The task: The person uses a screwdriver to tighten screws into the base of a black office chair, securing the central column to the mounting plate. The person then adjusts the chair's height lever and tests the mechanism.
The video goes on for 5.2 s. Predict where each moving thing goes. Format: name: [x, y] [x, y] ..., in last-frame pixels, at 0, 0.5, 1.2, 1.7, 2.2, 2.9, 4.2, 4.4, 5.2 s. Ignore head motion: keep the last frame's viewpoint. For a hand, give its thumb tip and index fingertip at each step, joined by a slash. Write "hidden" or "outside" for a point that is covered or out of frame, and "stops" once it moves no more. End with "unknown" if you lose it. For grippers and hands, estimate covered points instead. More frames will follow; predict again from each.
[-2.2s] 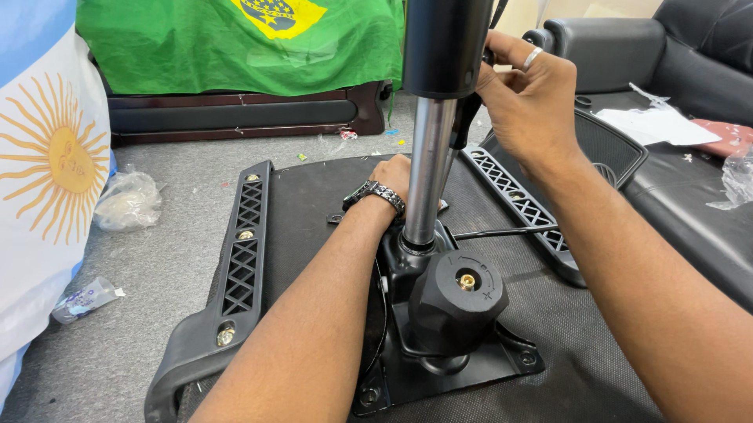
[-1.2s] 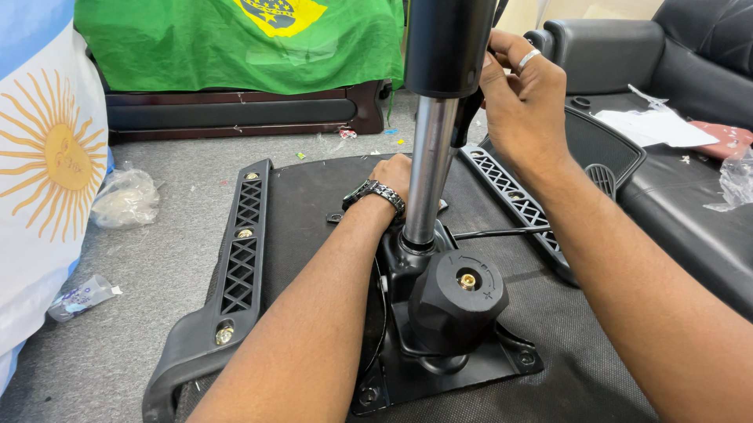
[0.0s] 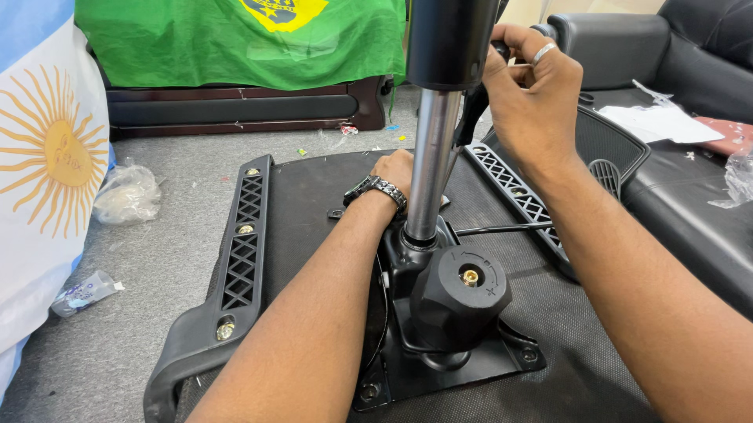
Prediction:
left hand: [440, 196]/[420, 183] [441, 200]/[420, 184] [437, 192]/[422, 182] [431, 181]/[422, 179] stops
right hand: [482, 48]/[480, 39] [492, 51]/[482, 30] [483, 46]/[474, 33] [479, 45]/[473, 30] [478, 50]/[475, 28] [492, 51]/[481, 37] [477, 54]/[476, 41] [477, 44]/[469, 26] [489, 40]/[478, 24]

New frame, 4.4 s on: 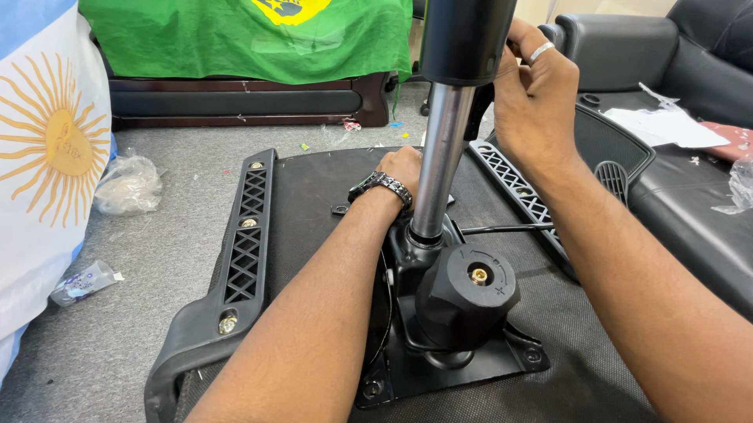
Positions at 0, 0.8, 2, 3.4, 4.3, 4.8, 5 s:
left hand: [432, 176]/[425, 178] [430, 177]/[423, 180] [432, 178]/[423, 180] [443, 196]/[423, 181] [445, 204]/[422, 185] stops
right hand: [489, 38]/[481, 20] [501, 35]/[489, 18] [492, 54]/[496, 36] [475, 56]/[489, 30] [494, 60]/[493, 35] [501, 48]/[499, 29] [488, 54]/[499, 35]

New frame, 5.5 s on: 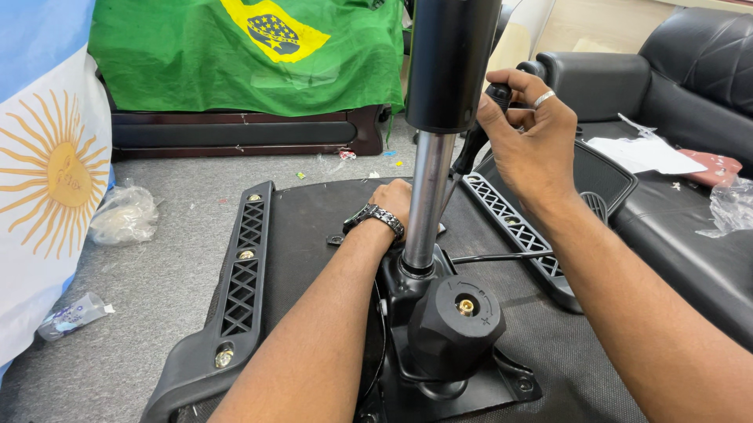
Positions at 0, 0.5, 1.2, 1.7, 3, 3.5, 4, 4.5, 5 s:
left hand: [437, 225]/[418, 212] [428, 206]/[414, 206] [430, 209]/[415, 210] [435, 220]/[415, 210] [427, 213]/[414, 208] [426, 209]/[416, 207] stops
right hand: [479, 99]/[487, 82] [492, 99]/[498, 76] [472, 101]/[488, 81] [485, 99]/[496, 78] [496, 98]/[486, 74] [469, 93]/[481, 76] [468, 99]/[476, 72] [470, 97]/[479, 71] [462, 96]/[474, 73]

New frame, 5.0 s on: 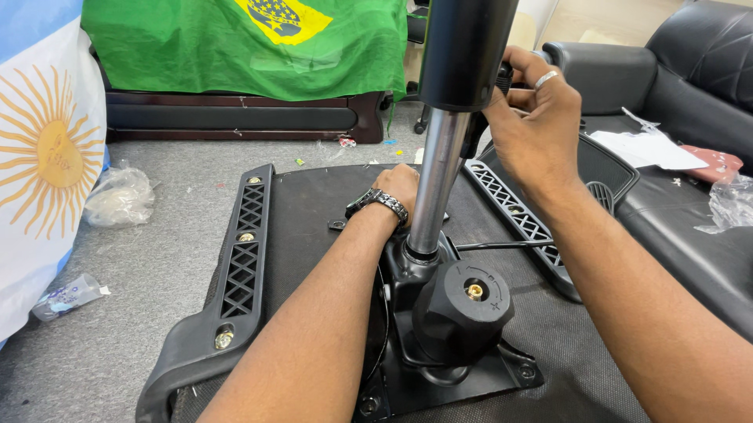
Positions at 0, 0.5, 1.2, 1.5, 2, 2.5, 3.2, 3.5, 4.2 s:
left hand: [428, 194]/[420, 198] [424, 197]/[419, 196] [424, 198]/[419, 200] [427, 198]/[421, 198] [427, 195]/[418, 197] [428, 196]/[419, 197] [445, 214]/[421, 199] [443, 213]/[421, 198] [441, 208]/[425, 198]
right hand: [475, 80]/[487, 57] [490, 76]/[491, 54] [494, 72]/[496, 52] [484, 75]/[496, 59] [497, 76]/[495, 52] [503, 80]/[500, 53] [491, 79]/[493, 50] [484, 86]/[488, 41] [739, 182]/outside

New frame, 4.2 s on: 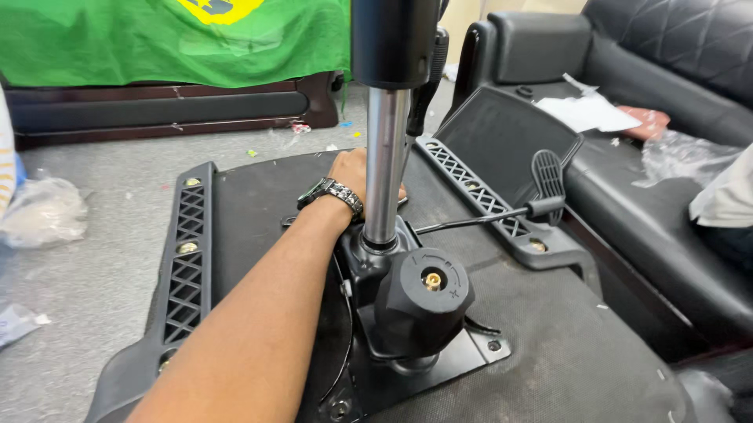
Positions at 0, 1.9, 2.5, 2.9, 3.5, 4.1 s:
black-handled screwdriver: [415, 121] [416, 102] [414, 135] [420, 134] [419, 126] [419, 127]
left hand: [401, 195]/[385, 185] [399, 195]/[392, 187] [398, 197]/[389, 188] [409, 202]/[386, 183] [408, 204]/[391, 177] [408, 206]/[391, 165]
right hand: [678, 157]/[699, 145] [715, 151]/[719, 172] [401, 88]/[420, 69] [425, 70]/[423, 56] [414, 49]/[415, 31] [435, 45]/[427, 29]

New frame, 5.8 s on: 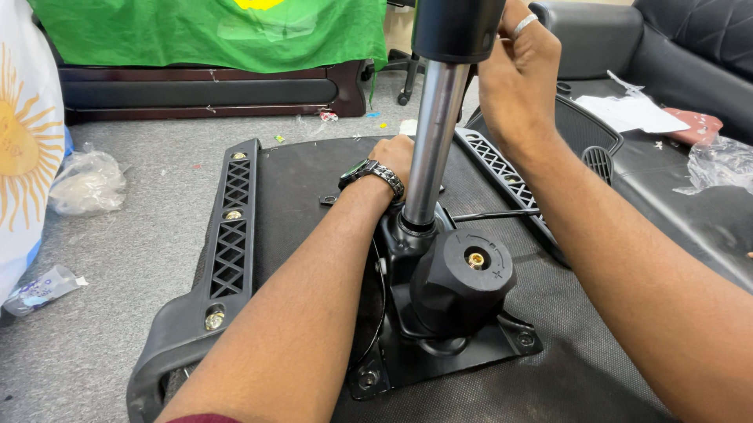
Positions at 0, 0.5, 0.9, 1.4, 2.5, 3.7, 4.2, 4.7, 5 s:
left hand: [431, 175]/[418, 165] [437, 190]/[417, 169] [437, 191]/[417, 165] [438, 189]/[416, 169] [433, 187]/[422, 172] [437, 182]/[412, 179] [436, 184]/[416, 180] [439, 187]/[408, 182] [439, 187]/[416, 179]
right hand: [465, 16]/[459, 18] [481, 23]/outside [477, 24]/[479, 1] [486, 26]/[483, 6] [481, 30]/[484, 10] [480, 33]/[495, 3] [487, 30]/outside [463, 30]/[473, 3] [462, 31]/outside

